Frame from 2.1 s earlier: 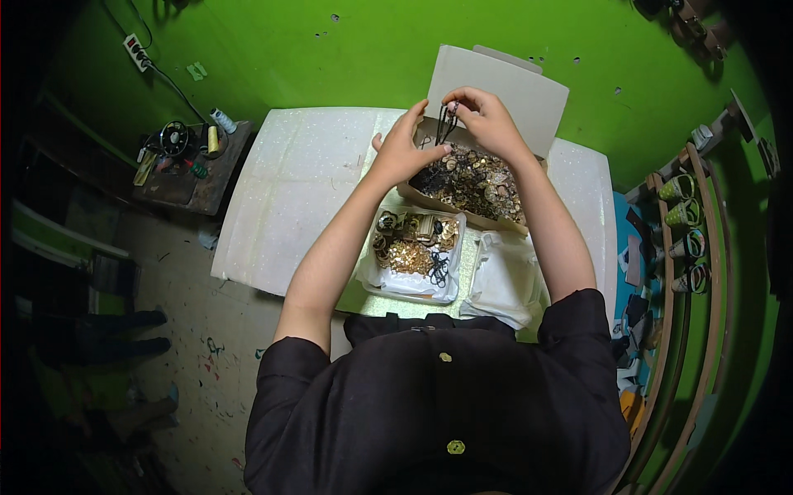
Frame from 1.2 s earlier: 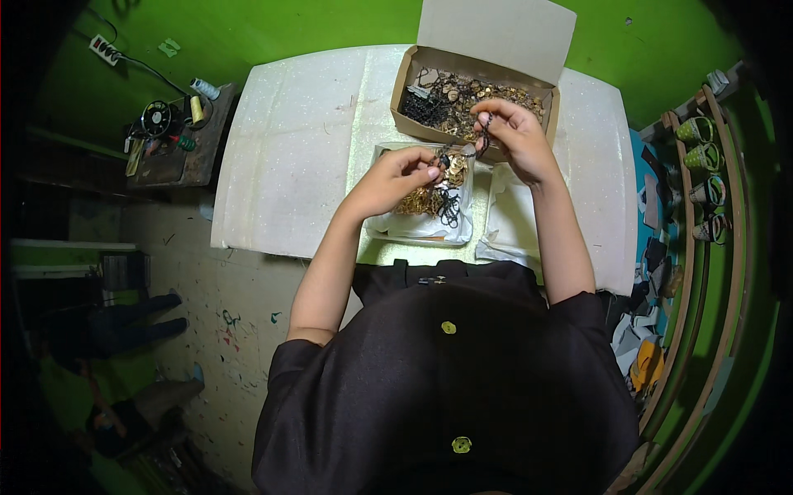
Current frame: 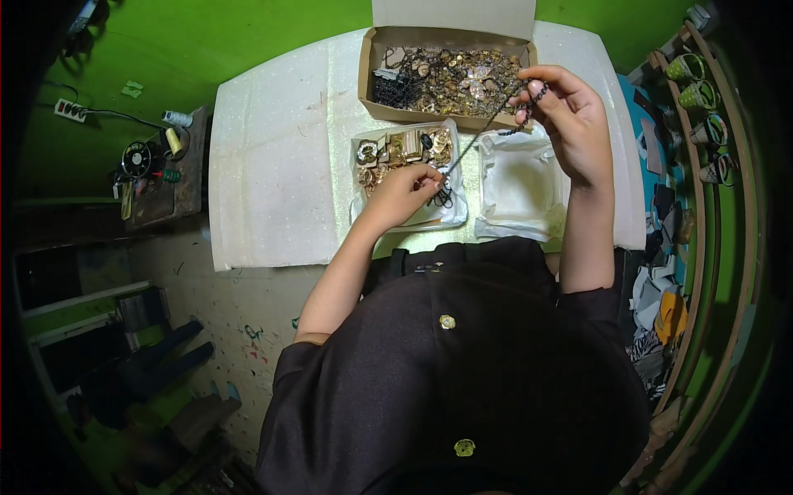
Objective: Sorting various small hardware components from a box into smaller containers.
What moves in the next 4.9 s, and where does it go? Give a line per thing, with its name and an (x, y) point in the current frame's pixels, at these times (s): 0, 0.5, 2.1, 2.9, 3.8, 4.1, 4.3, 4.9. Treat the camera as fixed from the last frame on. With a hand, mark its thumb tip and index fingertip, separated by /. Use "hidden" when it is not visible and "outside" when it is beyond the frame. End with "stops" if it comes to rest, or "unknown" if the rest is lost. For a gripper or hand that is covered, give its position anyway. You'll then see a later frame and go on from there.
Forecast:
black beaded strand: (496, 116) (508, 132) (493, 178) (458, 181) (441, 186) hidden hidden hidden
left hand: (439, 187)/(436, 182) (441, 177)/(439, 150) (443, 180)/(446, 155) (442, 178)/(446, 165) (394, 140)/(390, 126) (387, 133)/(376, 109) (409, 139)/(396, 113) (411, 147)/(397, 117)
right hand: (531, 86)/(517, 77) (512, 107)/(497, 94) (505, 170)/(500, 158) (470, 182)/(465, 172) (450, 197)/(446, 186) (417, 117)/(414, 109) (399, 97)/(400, 92) (404, 91)/(408, 83)

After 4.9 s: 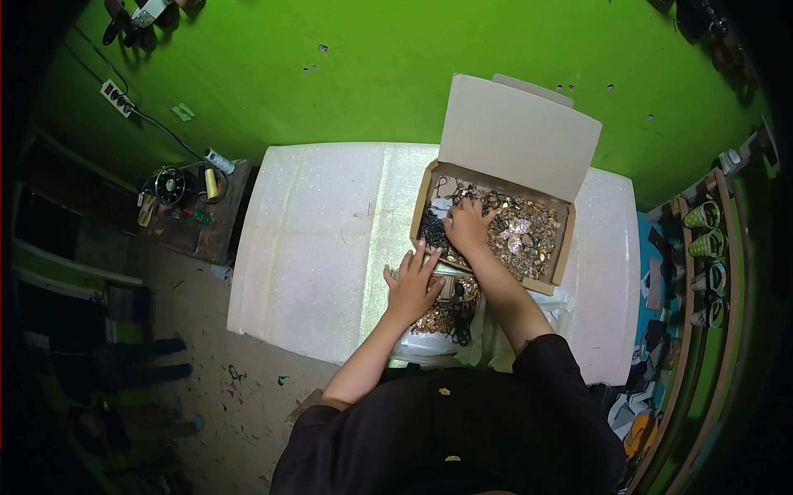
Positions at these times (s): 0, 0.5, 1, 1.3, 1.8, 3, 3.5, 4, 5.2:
black beaded strand: hidden hidden (457, 178) (438, 165) (456, 183) (450, 304) (452, 308) (448, 308) (471, 321)
left hand: (443, 284)/(437, 252) (443, 283)/(437, 252) (442, 278)/(437, 247) (432, 237)/(418, 212) (463, 199)/(458, 177) (436, 298)/(441, 296) (439, 303)/(445, 300) (438, 304)/(442, 299) (427, 316)/(420, 320)
right hand: (447, 222)/(452, 214) (445, 227)/(449, 223) (454, 186)/(459, 183) (451, 158)/(456, 153) (459, 183)/(458, 179) (464, 315)/(462, 303) (468, 325)/(468, 309) (458, 323)/(457, 319) (484, 327)/(480, 322)

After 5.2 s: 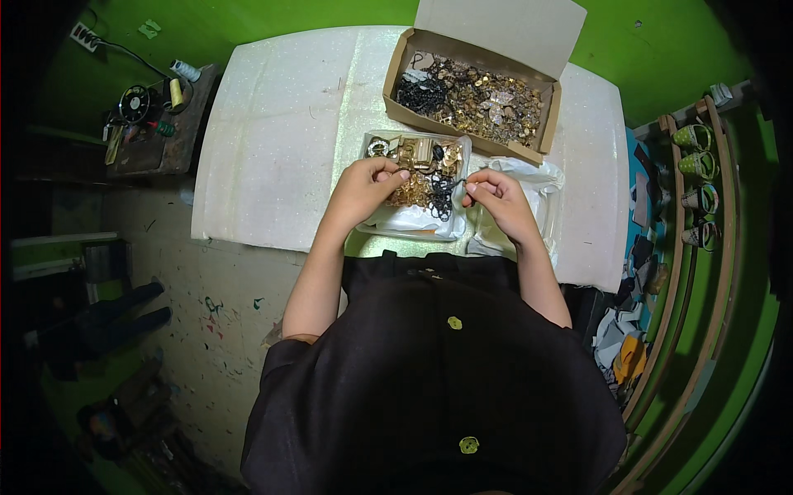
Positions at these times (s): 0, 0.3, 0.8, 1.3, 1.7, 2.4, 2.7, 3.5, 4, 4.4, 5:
black beaded strand: (454, 186) (455, 186) (451, 186) (449, 186) (446, 179) (439, 192) hidden hidden hidden hidden hidden
black beaded strand: hidden hidden hidden hidden hidden hidden hidden (427, 82) (432, 36) (426, 68) (420, 169)
left hand: (403, 177)/(395, 185) (404, 178)/(398, 184) (409, 177)/(404, 181) (448, 187)/(452, 185) (451, 198)/(454, 189) (420, 163)/(421, 150) (416, 152)/(412, 125) unknown

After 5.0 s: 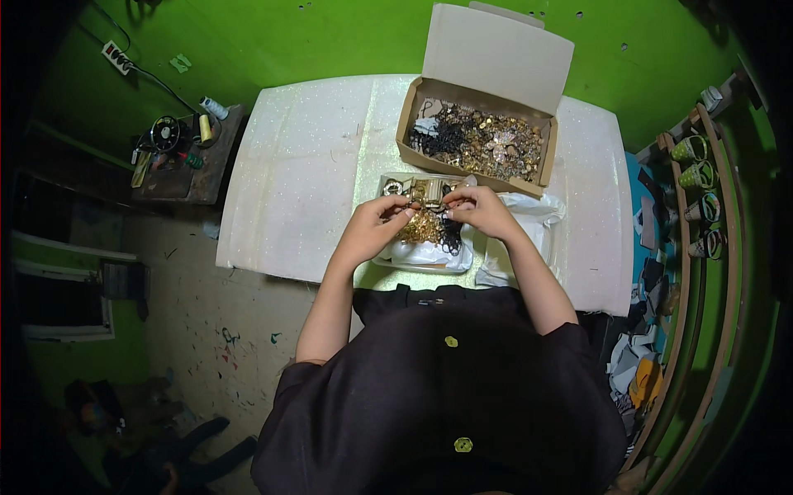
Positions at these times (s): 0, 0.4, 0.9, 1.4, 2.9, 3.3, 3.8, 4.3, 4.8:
black beaded strand: (430, 208) (444, 224) (450, 223) (451, 218) (451, 234) hidden hidden hidden hidden
left hand: (411, 214)/(412, 207) (421, 222)/(422, 215) (440, 230)/(441, 222) (446, 224)/(448, 215) (434, 246)/(444, 227) (428, 245)/(438, 226) (409, 226)/(413, 207) (405, 218)/(406, 198) (399, 208)/(400, 185)
right hand: (449, 215)/(444, 204) (460, 232)/(453, 220) (465, 231)/(462, 209) (457, 229)/(459, 222) (472, 228)/(469, 215) (469, 225)/(469, 215) (469, 225)/(465, 209) (451, 218)/(457, 212) (474, 193)/(485, 179)

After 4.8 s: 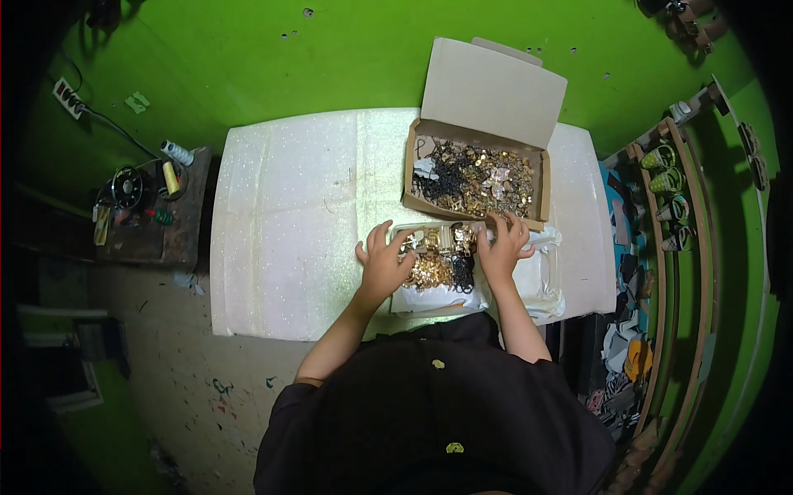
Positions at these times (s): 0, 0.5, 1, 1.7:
bunch of black cord strands: hidden hidden (453, 182) (466, 117)
left hand: (413, 257)/(409, 233) (415, 251)/(407, 220) (417, 254)/(403, 225) (414, 197)/(404, 170)
right hand: (481, 233)/(489, 219) (460, 194)/(464, 185) (454, 181)/(456, 178) (491, 88)/(489, 82)

